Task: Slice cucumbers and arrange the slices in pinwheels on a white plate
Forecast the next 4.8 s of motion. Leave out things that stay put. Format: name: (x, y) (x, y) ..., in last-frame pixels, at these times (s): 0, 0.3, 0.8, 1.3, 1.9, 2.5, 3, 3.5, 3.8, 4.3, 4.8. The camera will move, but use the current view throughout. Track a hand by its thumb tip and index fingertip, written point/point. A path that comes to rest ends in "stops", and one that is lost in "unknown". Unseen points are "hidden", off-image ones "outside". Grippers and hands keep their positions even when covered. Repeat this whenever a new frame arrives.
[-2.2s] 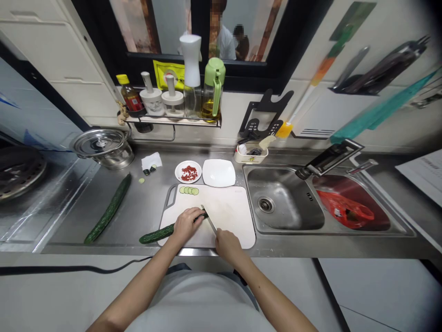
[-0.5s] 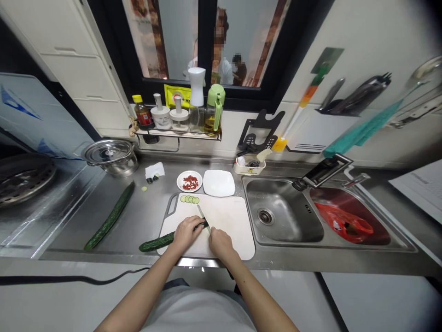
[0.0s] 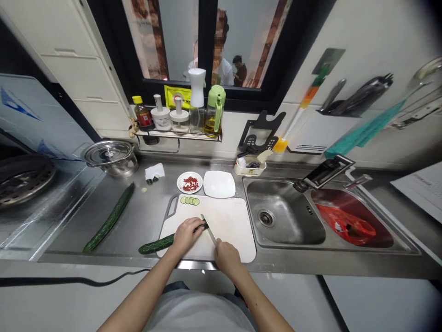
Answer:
kitchen knife with black handle: (213, 236) (215, 241) (211, 232) (220, 226) (224, 226) (225, 228) (229, 229) (232, 228) (233, 228) (232, 227) (228, 226)
thin cucumber slice: hidden hidden hidden hidden (208, 209) (205, 212) (207, 214) (200, 203) stops
left hand: (202, 227)/(205, 223) (201, 227)/(205, 223) (202, 227)/(205, 224) (202, 228)/(205, 222) (199, 230)/(201, 221) (200, 213)/(201, 206) (202, 213)/(203, 213) (196, 204)/(197, 202) (196, 201)/(197, 199) (199, 203)/(200, 201) (188, 213)/(189, 211)
right hand: (220, 248)/(217, 246) (223, 252)/(219, 251) (217, 241)/(215, 240) (223, 237)/(221, 228) (230, 237)/(229, 232) (233, 241)/(230, 229) (238, 243)/(236, 231) (239, 242)/(238, 231) (240, 242)/(239, 232) (238, 239)/(237, 231) (236, 237)/(233, 233)

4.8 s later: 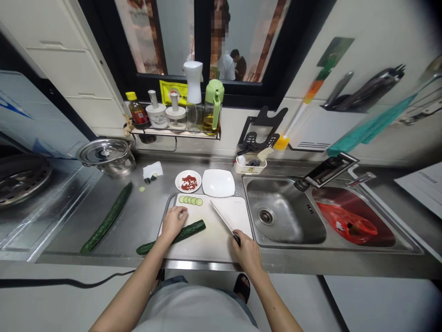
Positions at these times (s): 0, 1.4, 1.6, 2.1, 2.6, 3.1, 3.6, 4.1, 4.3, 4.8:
kitchen knife with black handle: (227, 226) (212, 231) (212, 231) (214, 237) (218, 247) (216, 244) (218, 250) (214, 243) (215, 246) (213, 241)
left hand: (186, 213)/(187, 211) (199, 229)/(203, 224) stops
right hand: (235, 238)/(232, 233) (219, 241)/(218, 241) (220, 242)/(218, 242) (222, 249)/(219, 247) (228, 262)/(225, 260) (225, 259)/(222, 256) (226, 264)/(223, 260) (223, 259)/(219, 254) (223, 259)/(219, 255) (221, 256)/(218, 252)

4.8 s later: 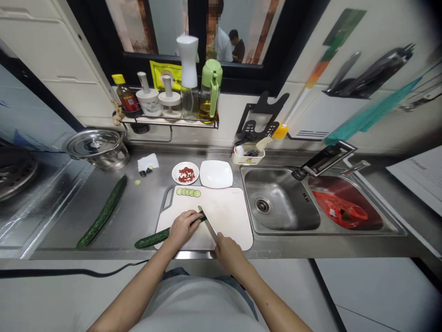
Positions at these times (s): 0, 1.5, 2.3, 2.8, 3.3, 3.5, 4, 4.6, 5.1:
kitchen knife with black handle: (212, 231) (210, 229) (212, 234) (206, 222) (210, 230) (213, 232) (216, 222) stops
left hand: (198, 220)/(203, 215) (198, 220)/(203, 216) (198, 220)/(203, 216) (198, 221)/(203, 216) (198, 221)/(202, 216) (198, 221)/(202, 215) (198, 220)/(200, 212) (196, 204)/(197, 197) (203, 206)/(204, 204)
right hand: (221, 245)/(217, 241) (218, 241)/(215, 237) (221, 247)/(217, 244) (213, 232)/(210, 229) (220, 243)/(217, 240) (221, 244)/(218, 241) (222, 235)/(222, 234) (225, 236)/(225, 225) (227, 237)/(225, 227)

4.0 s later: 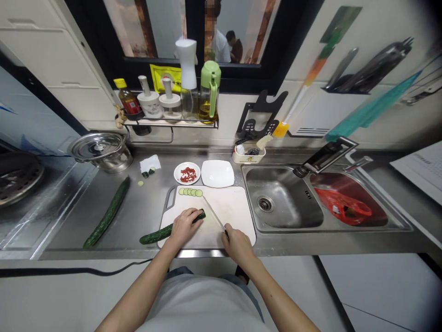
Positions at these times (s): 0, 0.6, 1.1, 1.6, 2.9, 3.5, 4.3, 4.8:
kitchen knife with black handle: (219, 220) (221, 219) (222, 222) (229, 218) (230, 218) (230, 218) (216, 218) (214, 221)
thin cucumber slice: hidden (206, 203) (205, 207) (200, 199) (203, 194) stops
left hand: (201, 219)/(203, 212) (199, 203)/(199, 197) (205, 205)/(207, 203) (195, 198)/(196, 196) (201, 195)/(202, 192) (191, 202)/(192, 198) (197, 217)/(198, 212) (201, 217)/(203, 211)
right hand: (225, 234)/(225, 233) (228, 234)/(227, 224) (230, 235)/(228, 225) (238, 234)/(237, 225) (237, 232)/(236, 227) (237, 231)/(236, 227) (223, 228)/(222, 228) (221, 230)/(220, 230)

